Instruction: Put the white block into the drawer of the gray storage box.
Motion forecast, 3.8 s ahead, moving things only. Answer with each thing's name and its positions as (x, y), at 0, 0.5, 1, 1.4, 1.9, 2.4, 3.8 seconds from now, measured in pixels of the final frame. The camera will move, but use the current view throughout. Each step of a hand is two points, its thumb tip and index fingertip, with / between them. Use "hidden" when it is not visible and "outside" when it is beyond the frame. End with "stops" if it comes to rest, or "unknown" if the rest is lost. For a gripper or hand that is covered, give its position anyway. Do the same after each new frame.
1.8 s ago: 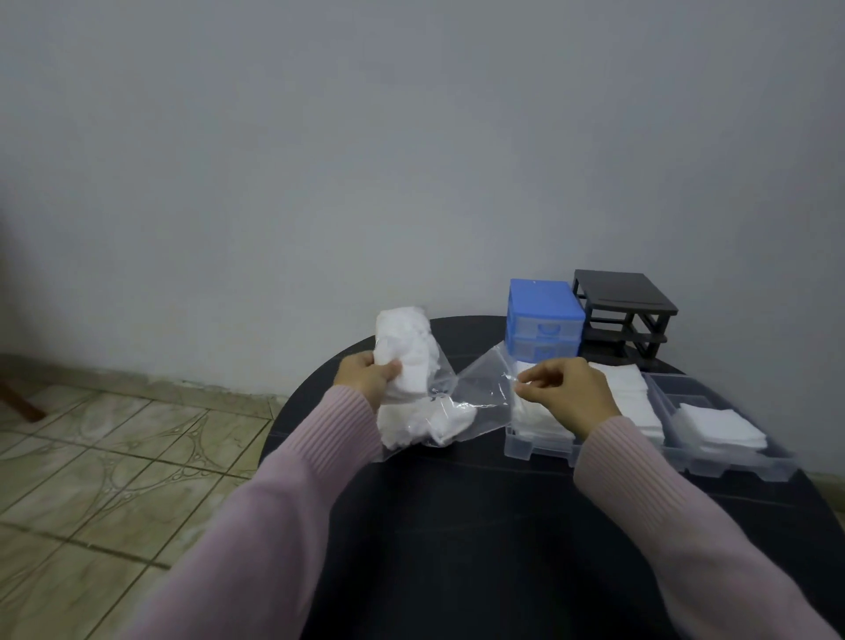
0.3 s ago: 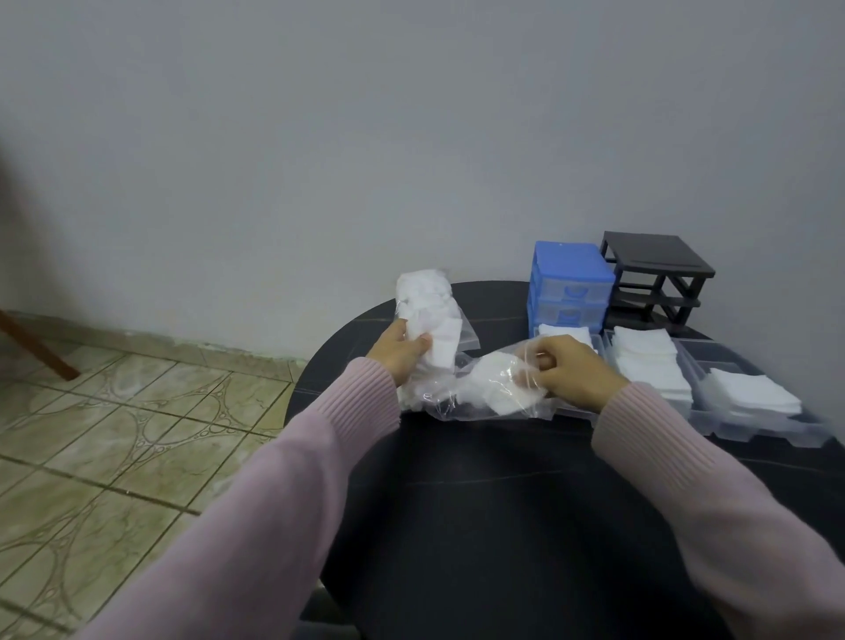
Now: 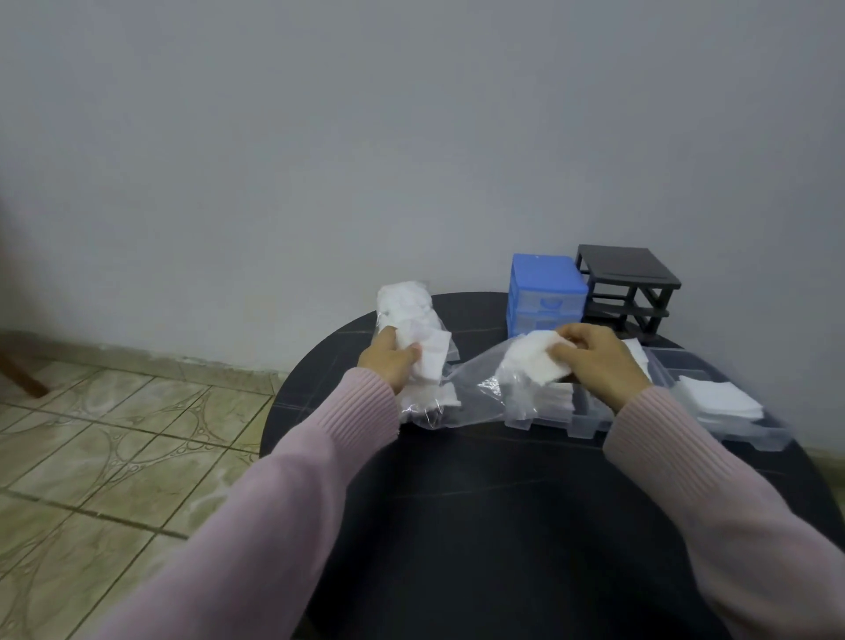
clear plastic zip bag: (465, 392) (501, 387) stops
stack of white cotton pads: (429, 354) (466, 320) (518, 313) (529, 312) (530, 317) (503, 315) (493, 298)
small bunch of white cotton pads: (535, 358) (584, 314) (572, 300) (556, 308) (544, 320) (560, 308) (560, 333)
left hand: (415, 343)/(408, 337) (453, 314)/(451, 323) (510, 310)/(504, 306) (506, 326)/(510, 306) (510, 299)/(515, 300) (491, 292)/(497, 300) (494, 287)/(491, 271)
right hand: (548, 345)/(539, 335) (604, 309)/(597, 298) (571, 302)/(568, 290) (560, 309)/(567, 296) (542, 316)/(551, 306) (564, 308)/(557, 295) (569, 320)/(554, 306)

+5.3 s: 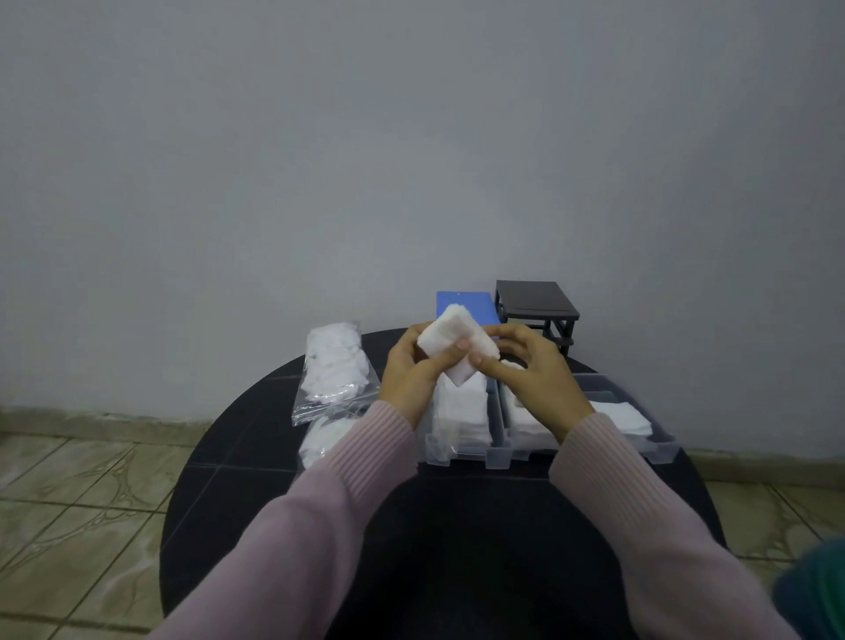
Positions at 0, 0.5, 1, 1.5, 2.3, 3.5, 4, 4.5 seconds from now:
stack of white cotton pads: (457, 339) (574, 322) (603, 379) (604, 386) stops
small bunch of white cotton pads: hidden hidden hidden hidden (634, 384) (539, 408) hidden hidden
left hand: (468, 339)/(454, 327) (526, 331)/(521, 314) (534, 334)/(540, 317) (540, 337)/(547, 320) (548, 345)/(556, 328) (445, 332)/(457, 315) (412, 344)/(426, 328) (335, 400)/(338, 384)
right hand: (468, 349)/(475, 331) (595, 318)/(613, 305) (622, 366)/(624, 360) (620, 375)/(619, 370) (627, 358)/(617, 348) (538, 403)/(549, 389) (507, 393)/(515, 363) (469, 390)/(467, 394)

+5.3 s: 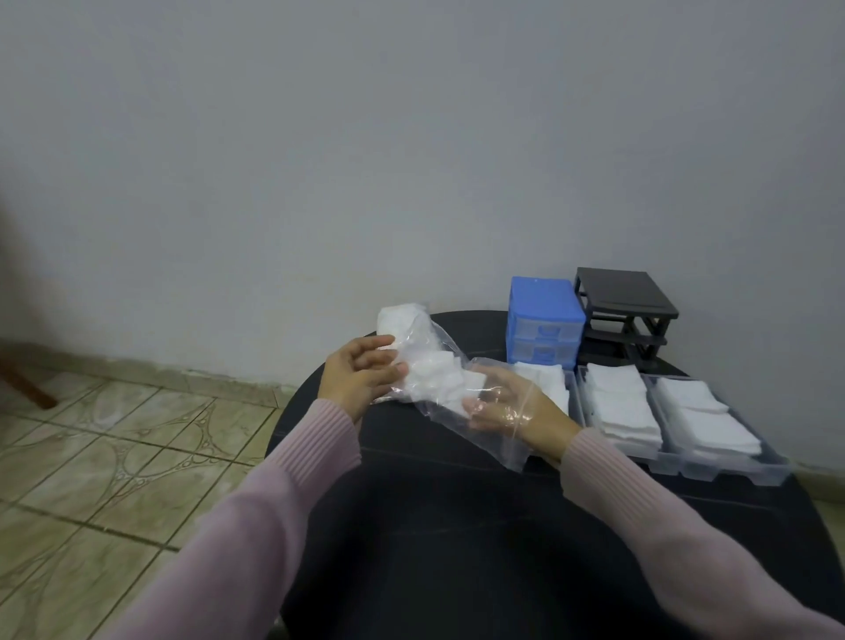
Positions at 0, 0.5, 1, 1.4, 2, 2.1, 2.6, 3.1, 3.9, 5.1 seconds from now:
clear plastic zip bag: (462, 396) (493, 383) (488, 381) (496, 390) (491, 384) (492, 384) (461, 370) (455, 364) (425, 421) (429, 436)
large bunch of white cotton pads: (438, 380) (477, 368) (484, 383) (484, 386) (487, 385) (489, 382) (529, 357) (544, 384) (528, 424) (488, 471)
left hand: (407, 369)/(395, 342) (443, 365)/(432, 354) (442, 361)/(432, 350) (490, 398)/(451, 356) (449, 354)/(467, 354) (445, 351)/(466, 351) (394, 345)/(403, 346) (403, 365)/(393, 355) (383, 421)/(384, 383) (390, 445)/(403, 414)
right hand: (464, 404)/(462, 371) (482, 383)/(479, 367) (480, 383)/(477, 363) (485, 391)/(488, 367) (492, 389)/(479, 368) (487, 388)/(474, 362) (527, 359)/(516, 343) (520, 331)/(530, 363) (491, 402)/(510, 413) (455, 454)/(470, 450)

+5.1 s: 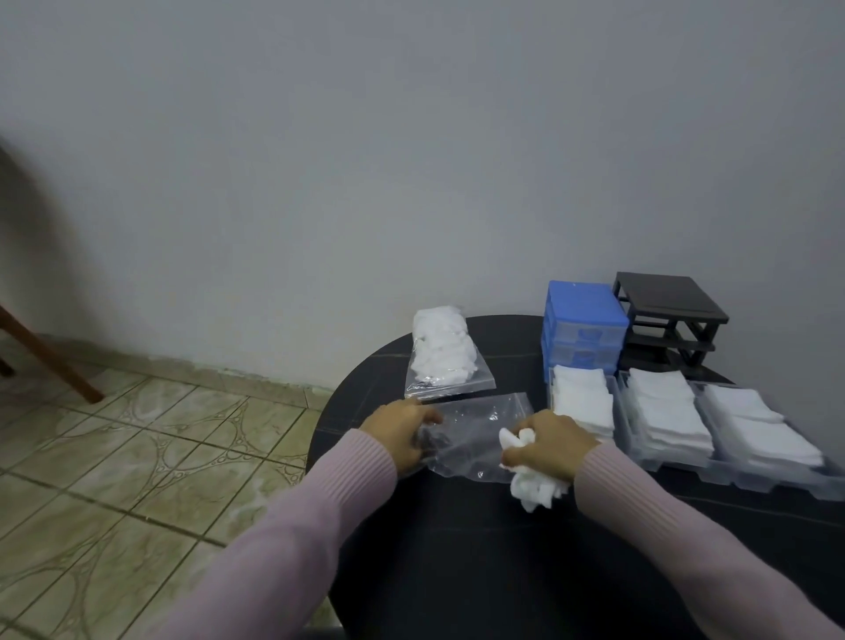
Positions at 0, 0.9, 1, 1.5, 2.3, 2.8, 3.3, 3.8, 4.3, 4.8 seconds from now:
clear plastic zip bag: (473, 435) (435, 438) stops
large bunch of white cotton pads: (532, 472) (573, 401) (594, 393) (618, 383) (601, 376) (593, 379) (587, 373) (605, 380) (587, 377) (586, 375)
left hand: (430, 444)/(442, 414) (518, 345)/(518, 341) (517, 349)/(518, 343) (567, 360)/(574, 352) (579, 353)/(588, 359) (516, 355)/(512, 330) (564, 342)/(578, 355) (548, 340)/(555, 348) (552, 360)/(559, 361) (539, 329)/(564, 344)
right hand: (496, 455)/(511, 452) (551, 406)/(556, 386) (573, 395)/(578, 380) (598, 366)/(605, 363) (582, 350)/(600, 357) (569, 369)/(582, 354) (576, 364)/(578, 355) (580, 369)/(586, 354) (570, 367)/(585, 359) (574, 366)/(588, 359)

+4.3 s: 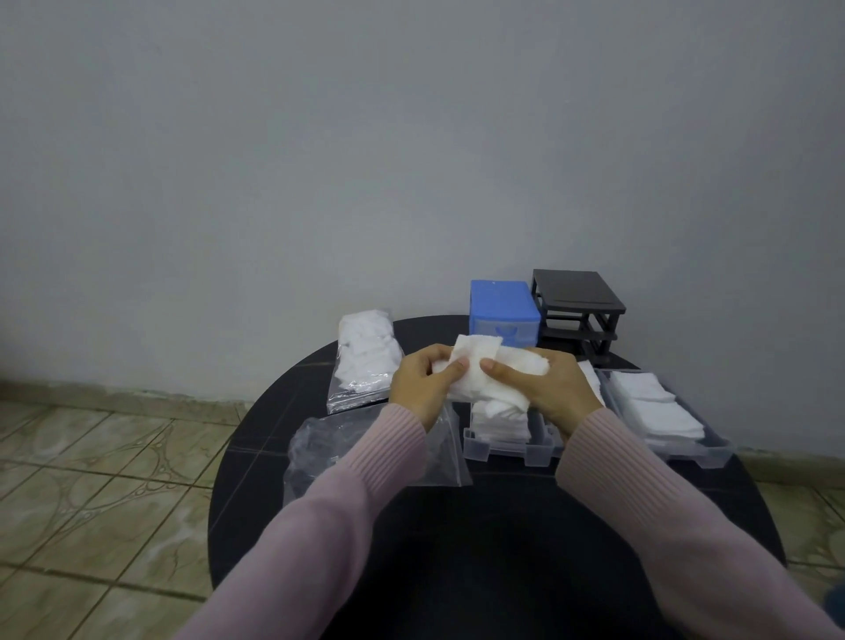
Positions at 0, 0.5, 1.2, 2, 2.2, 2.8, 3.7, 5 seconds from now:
large bunch of white cotton pads: (495, 372) (493, 371) (496, 400) (593, 363) (647, 356) (651, 378) (706, 383) (725, 395)
left hand: (464, 358)/(469, 358) (448, 328)/(473, 341) (438, 323)/(452, 321) (546, 338)/(563, 346) (559, 343)/(573, 339) (605, 354)/(629, 353) (666, 394)/(647, 364) (670, 400)/(662, 370)
right hand: (478, 364)/(493, 355) (481, 363)/(494, 354) (456, 380)/(474, 385) (589, 355)/(596, 367) (658, 342)/(656, 357) (658, 365)/(669, 359) (677, 363)/(688, 362) (717, 388)/(719, 387)

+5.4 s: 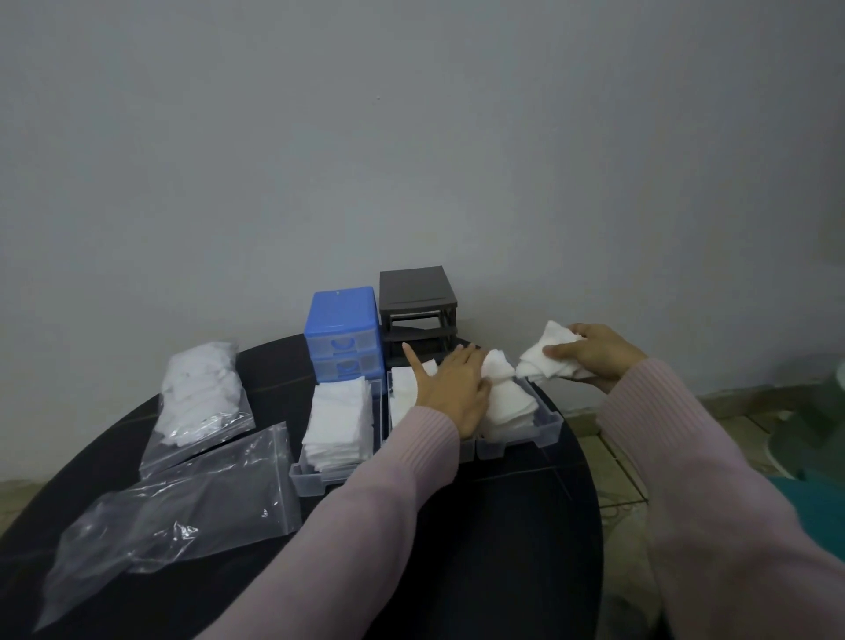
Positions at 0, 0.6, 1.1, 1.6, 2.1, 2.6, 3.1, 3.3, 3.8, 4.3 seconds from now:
large bunch of white cotton pads: (552, 354) (519, 358) (513, 348) (490, 341) (479, 342) (474, 347) (520, 386) (522, 393) (521, 389) (506, 390)
left hand: (484, 369)/(484, 341) (475, 351)/(479, 368) (499, 364)/(488, 346) (466, 356)/(461, 340) (458, 326)/(463, 333) (435, 329)/(443, 333) (394, 331)/(404, 338) stops
right hand: (542, 351)/(548, 338) (516, 356)/(517, 350) (500, 332)/(493, 329) (496, 334)/(503, 325) (474, 343)/(481, 324) (475, 345)/(479, 327) (509, 383)/(524, 376) (511, 390)/(521, 381) (523, 369)/(521, 370) (501, 370)/(503, 360)

